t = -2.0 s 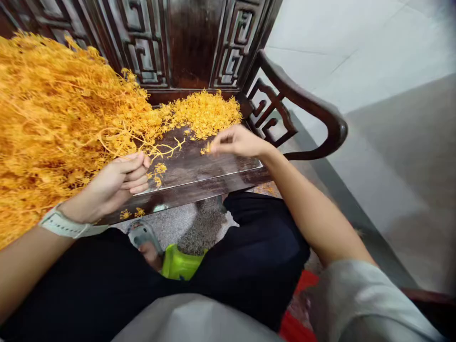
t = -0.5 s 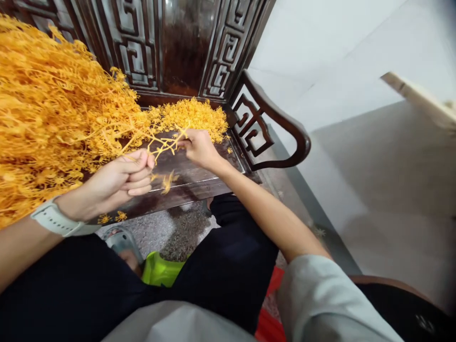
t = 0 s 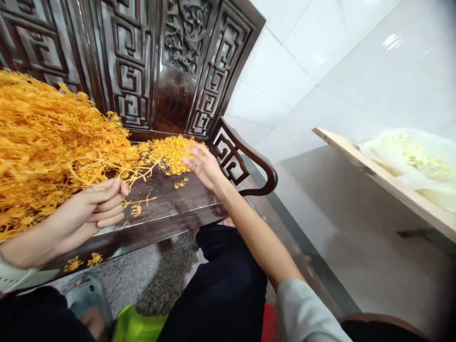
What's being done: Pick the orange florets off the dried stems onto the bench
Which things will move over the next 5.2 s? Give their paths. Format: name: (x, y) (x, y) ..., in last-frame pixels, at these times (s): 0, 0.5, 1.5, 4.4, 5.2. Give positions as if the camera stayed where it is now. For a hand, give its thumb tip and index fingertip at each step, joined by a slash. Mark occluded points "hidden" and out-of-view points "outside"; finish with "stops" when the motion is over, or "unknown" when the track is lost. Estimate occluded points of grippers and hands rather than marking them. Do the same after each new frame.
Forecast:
orange branching stem with few florets: (137, 175) (130, 182) (108, 181) hidden hidden
left hand: (124, 187)/(126, 195) (129, 188)/(136, 194) (116, 169)/(115, 176) (110, 226)/(112, 228) (137, 170)/(140, 156)
right hand: (185, 155)/(181, 155) (128, 222)/(130, 196) (197, 150)/(196, 159) unknown

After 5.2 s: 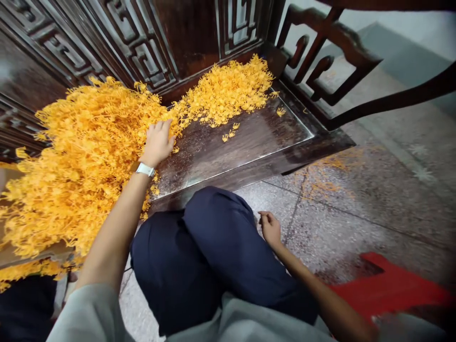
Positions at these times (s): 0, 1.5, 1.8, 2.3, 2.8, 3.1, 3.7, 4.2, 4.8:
orange floret sprig: hidden (179, 169) (190, 158) (187, 169) (196, 181) (207, 165) (205, 162) (207, 188) (300, 194)
left hand: (176, 137)/(173, 122) (151, 145)/(154, 138) (157, 145)/(151, 140) (171, 140)/(164, 126) (162, 131)/(155, 123) (168, 128)/(159, 116) (176, 135)/(173, 129) (165, 132)/(165, 131) (145, 131)/(141, 126)
right hand: (261, 213)/(258, 215) (185, 180)/(194, 185) (198, 169)/(204, 174) (192, 178)/(199, 185) (208, 192)/(211, 199) (219, 173)/(221, 180) (219, 156)/(222, 162) (224, 195)/(221, 201) (367, 183)/(350, 190)

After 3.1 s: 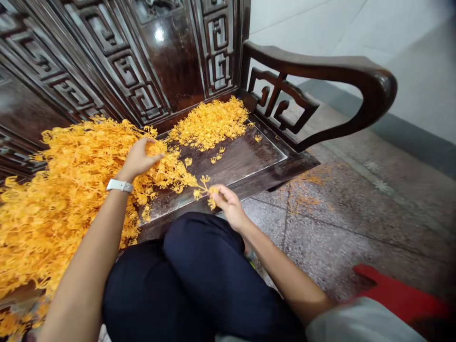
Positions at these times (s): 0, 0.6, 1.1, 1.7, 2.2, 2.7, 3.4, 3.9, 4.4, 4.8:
orange floret sprig: (199, 187) (197, 185) (199, 209) (275, 210) (236, 180) (186, 196) (202, 195) (202, 206) (199, 199) (199, 187)
small orange floret: hidden hidden hidden hidden (250, 157) (261, 208) hidden hidden hidden hidden
left hand: (163, 154)/(155, 144) (170, 160)/(168, 154) (160, 158)/(160, 156) (142, 156)/(137, 152) (261, 181)/(258, 169) (197, 188)/(191, 194) (215, 188)/(207, 193) (218, 202)/(199, 206) (213, 192)/(199, 199) (210, 182)/(200, 189)
right hand: (210, 194)/(212, 201) (210, 179)/(212, 183) (215, 214)/(213, 221) (316, 199)/(308, 205) (251, 168)/(250, 165) (259, 213)/(262, 213) (213, 180)/(216, 188) (318, 160)/(309, 168) (188, 94)/(189, 117) (207, 175)/(211, 183)

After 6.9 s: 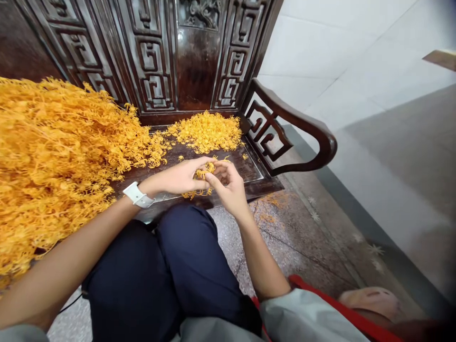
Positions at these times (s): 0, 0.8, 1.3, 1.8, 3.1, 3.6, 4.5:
orange floret sprig: (199, 181) (196, 187) (192, 199) (176, 184) (179, 170) (185, 172) (186, 173)
small orange floret: hidden (221, 173) (217, 207) hidden hidden hidden hidden
left hand: (210, 184)/(220, 165) (209, 174)/(215, 168) (199, 185)/(200, 191) (193, 169)/(190, 175) (186, 168)/(184, 175) (194, 174)/(186, 181) (181, 173)/(181, 177)
right hand: (207, 174)/(213, 166) (219, 170)/(221, 174) (218, 215)/(219, 221) (235, 145)/(214, 159) outside/(273, 330) (226, 158)/(220, 155) outside

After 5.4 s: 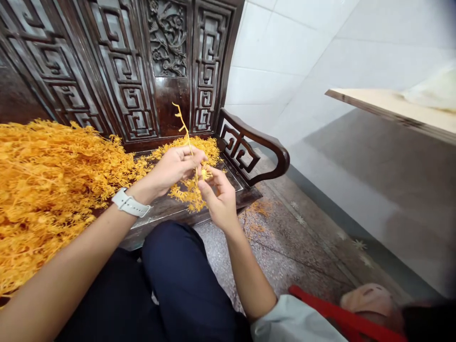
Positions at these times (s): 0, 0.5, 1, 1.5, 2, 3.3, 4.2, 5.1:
orange floret sprig: (192, 181) (182, 199) (181, 199) (182, 203) (169, 202) (172, 208) (155, 193) (172, 178)
left hand: (206, 154)/(201, 162) (199, 178)/(200, 176) (194, 168)/(188, 179) (182, 154)/(184, 161) (181, 149)/(175, 159) (175, 150)/(171, 160) (161, 146)/(158, 159) (177, 165)/(170, 157)
right hand: (198, 182)/(202, 171) (194, 231)/(185, 246) unknown

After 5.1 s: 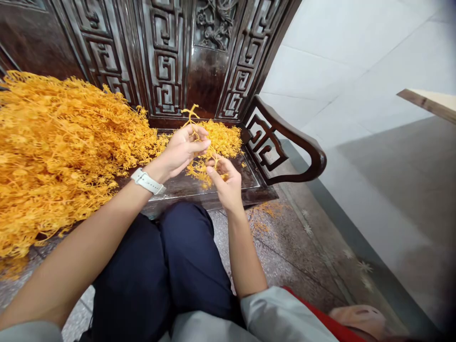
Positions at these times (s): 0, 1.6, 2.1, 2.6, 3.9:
orange floret sprig: (202, 160) (211, 167) (198, 157) (187, 147) (178, 148)
small orange floret: hidden (220, 198) (207, 242) (238, 99) hidden
left hand: (210, 147)/(205, 137) (209, 154)/(211, 161) unknown
right hand: (214, 167)/(212, 158) (226, 196)/(218, 217) (202, 270)/(202, 260) (226, 123)/(224, 123) (224, 285)/(217, 295)

